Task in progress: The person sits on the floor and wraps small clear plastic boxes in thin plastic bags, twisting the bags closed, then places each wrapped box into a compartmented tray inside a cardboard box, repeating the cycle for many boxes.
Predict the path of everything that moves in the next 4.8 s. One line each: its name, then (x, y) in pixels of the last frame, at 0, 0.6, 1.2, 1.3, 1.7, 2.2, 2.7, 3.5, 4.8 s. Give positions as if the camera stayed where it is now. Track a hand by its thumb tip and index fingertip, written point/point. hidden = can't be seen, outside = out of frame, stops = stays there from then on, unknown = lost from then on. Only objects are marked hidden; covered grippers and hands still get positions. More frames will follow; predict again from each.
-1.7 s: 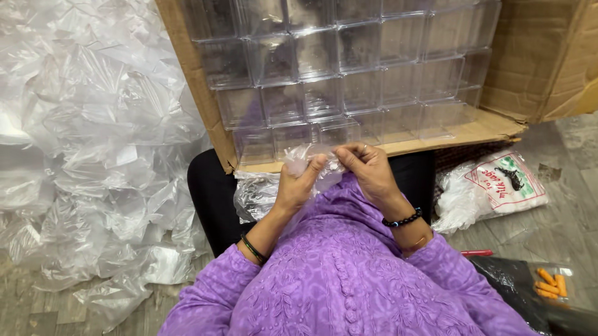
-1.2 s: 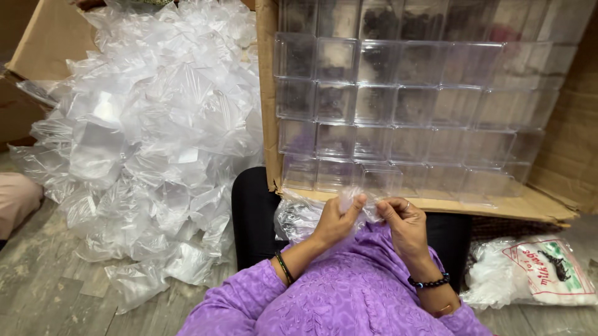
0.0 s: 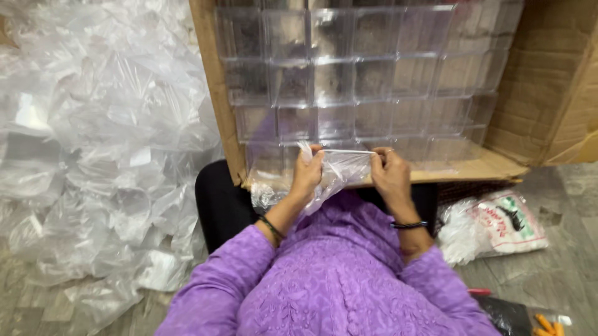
clear plastic box: (348, 164) (344, 185) (334, 218) (322, 190) (91, 78) hidden hidden hidden hidden
thin clear plastic bag: (340, 172) (339, 195) (333, 210) (325, 187) (97, 82) hidden hidden hidden hidden
clear plastic box: hidden hidden hidden hidden (456, 156) (454, 154) (454, 159) (454, 157) (411, 225)
bunch of thin clear plastic bags: (273, 194) (276, 206) (269, 211) (257, 208) (249, 207) (238, 205) (227, 204) (261, 226) (292, 217)
left hand: (323, 149)/(324, 146) (326, 161)/(331, 166) (313, 198)/(330, 206) (301, 190)/(321, 193) (100, 67)/(110, 101) (128, 65)/(103, 77) (294, 184)/(297, 179) (333, 217)/(332, 218) (353, 216)/(354, 225)
right hand: (373, 153)/(373, 152) (369, 174)/(367, 180) (321, 175)/(321, 172) (302, 187)/(301, 172) (449, 145)/(509, 124) (434, 155)/(469, 132) (443, 151)/(454, 143) (460, 147)/(467, 148) (392, 245)/(414, 216)

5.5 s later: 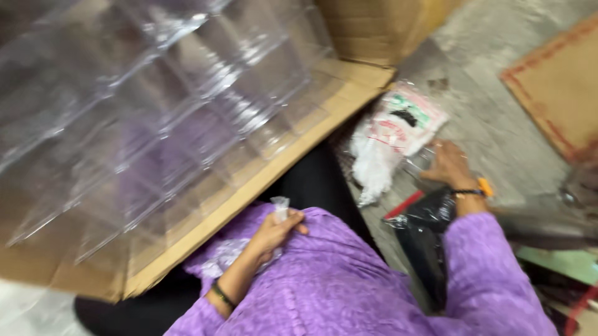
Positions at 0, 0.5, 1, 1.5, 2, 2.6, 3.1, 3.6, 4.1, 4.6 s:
clear plastic box: (422, 162) (285, 202) (206, 270) (209, 261) (211, 259) (187, 261) (192, 278) (188, 295) (156, 260) (186, 265)
bunch of thin clear plastic bags: (234, 252) (251, 211) (167, 286) (163, 298) (172, 263) (145, 333) (113, 331) outside (123, 327) (143, 332)
left hand: (299, 214)/(303, 219) (284, 231)/(259, 169) (215, 292)/(182, 236) (223, 276)/(189, 221) (216, 275)/(186, 210) (207, 282)/(163, 230) (235, 293)/(178, 250) (243, 307)/(174, 267) (150, 265)/(125, 215) (200, 275)/(163, 229)
right hand: (420, 174)/(428, 143) (297, 235)/(298, 177) (228, 299)/(206, 247) (233, 285)/(215, 231) (251, 281)/(221, 230) (232, 263)/(208, 216) (244, 279)/(209, 240) (248, 297)/(204, 249) (210, 270)/(175, 217) (232, 286)/(202, 239)

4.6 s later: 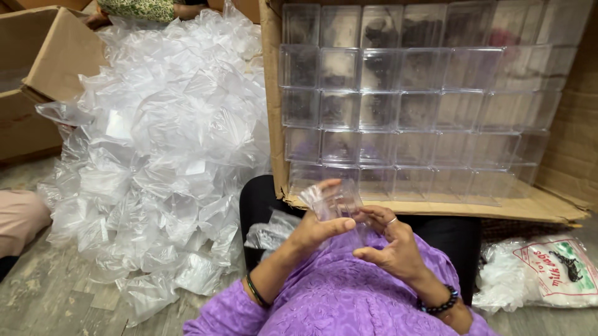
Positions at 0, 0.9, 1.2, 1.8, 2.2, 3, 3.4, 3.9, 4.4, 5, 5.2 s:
clear plastic box: (344, 213) (339, 208) (328, 187) (384, 192) (380, 190) (380, 187) (380, 187) (380, 187) (375, 205) (351, 250) (325, 219)
thin clear plastic bag: hidden hidden hidden hidden hidden (354, 211) (361, 216) (365, 222) (368, 213) (348, 243) (324, 220)
bunch of thin clear plastic bags: (278, 230) (269, 232) (273, 220) (284, 223) (297, 205) (292, 218) (296, 226) (276, 221) (303, 226) (278, 238) (263, 239)
left hand: (346, 226)/(336, 184) (353, 222)/(339, 184) (313, 167)/(322, 161) (321, 183)/(327, 179) (322, 169)/(346, 162) (356, 199)/(357, 199) (360, 205)/(365, 208) (347, 202)/(353, 201) (356, 191)/(357, 195) (327, 231)/(344, 227) (302, 211)/(312, 195)
right hand: (353, 255)/(359, 209) (347, 239)/(353, 194) (353, 207)/(347, 188) (385, 193)/(403, 172) (384, 190)/(407, 172) (379, 201)/(375, 198) (385, 203)/(380, 206) (405, 214)/(404, 210) (398, 193)/(394, 200) (336, 193)/(334, 194) (311, 190)/(311, 188)

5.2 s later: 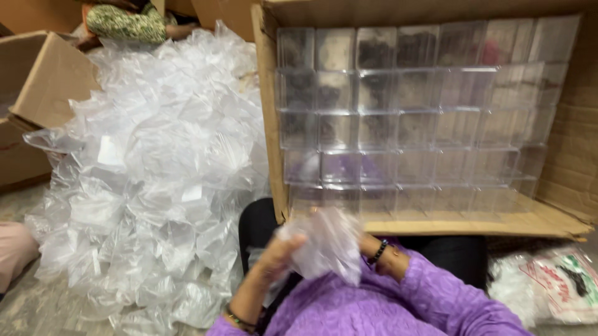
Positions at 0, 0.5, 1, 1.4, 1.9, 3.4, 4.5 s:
clear plastic box: (327, 243) (172, 113) hidden hidden hidden hidden hidden
thin clear plastic bag: (325, 243) (172, 114) hidden hidden hidden hidden hidden
bunch of thin clear plastic bags: (263, 266) (262, 223) (260, 180) (289, 206) (309, 209) (296, 88) (258, 250)
clear plastic box: hidden hidden hidden hidden (298, 91) (298, 78) (266, 233)
left hand: (303, 235)/(312, 216) (163, 89)/(174, 129) (276, 157)/(298, 148) (292, 161)/(312, 162) (318, 184)/(320, 175) (288, 65)/(288, 68) (242, 229)/(251, 235)
right hand: (310, 212)/(311, 209) (326, 165)/(329, 162) (332, 179)/(331, 165) (336, 193)/(332, 179) (341, 195)/(334, 178) (300, 52)/(309, 62) (288, 221)/(288, 228)

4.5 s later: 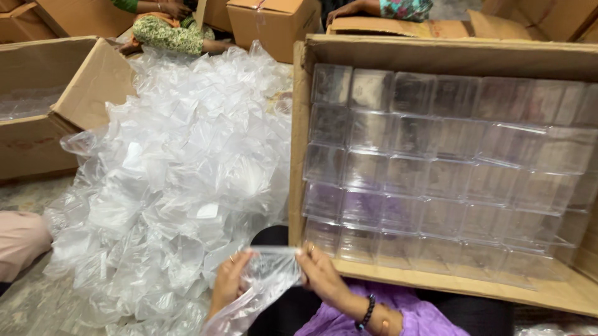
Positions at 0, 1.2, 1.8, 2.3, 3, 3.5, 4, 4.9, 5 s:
bunch of thin clear plastic bags: (263, 280) (188, 116) hidden hidden hidden hidden hidden hidden hidden
clear plastic box: (275, 265) (187, 115) hidden hidden hidden hidden hidden hidden hidden
heap of bagged clear boxes: (178, 182) (178, 182) (178, 182) (172, 212) (163, 162) (170, 138) (148, 158) (162, 168) (164, 165)
left hand: (250, 253)/(259, 261) (178, 99)/(188, 131) (148, 305)/(110, 335) (175, 267)/(158, 307) (180, 188)/(177, 222) (215, 152)/(220, 156) (272, 246)/(260, 221) (259, 199)/(255, 187) (257, 198)/(249, 184)
right hand: (298, 254)/(298, 260) (290, 274)/(289, 260) (239, 302)/(248, 316) (233, 249)/(245, 265) (236, 172)/(232, 186) (255, 124)/(245, 141) (215, 156)/(232, 153) (315, 297)/(310, 273) (311, 295)/(307, 271)

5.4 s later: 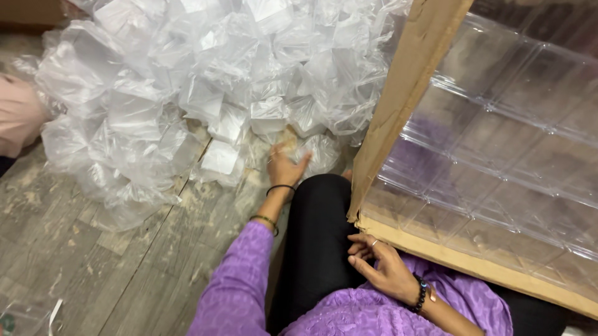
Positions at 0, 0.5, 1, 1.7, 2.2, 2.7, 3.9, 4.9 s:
clear box in a plastic bag: (318, 153) (293, 153) (290, 158) (277, 234) hidden hidden outside hidden
left hand: (310, 152)/(285, 140) (298, 171)/(274, 135) (295, 169)/(267, 129) (241, 186)/(263, 165) (325, 229)/(320, 162) (349, 241)/(344, 172) (344, 200)/(372, 208) (357, 274)/(322, 186)
right hand: (351, 262)/(349, 239) (355, 260)/(351, 240) (348, 254)/(347, 239) (332, 236)/(336, 205) (338, 245)/(355, 188) (357, 250)/(367, 192) (363, 249)/(365, 206) (361, 262)/(365, 214)

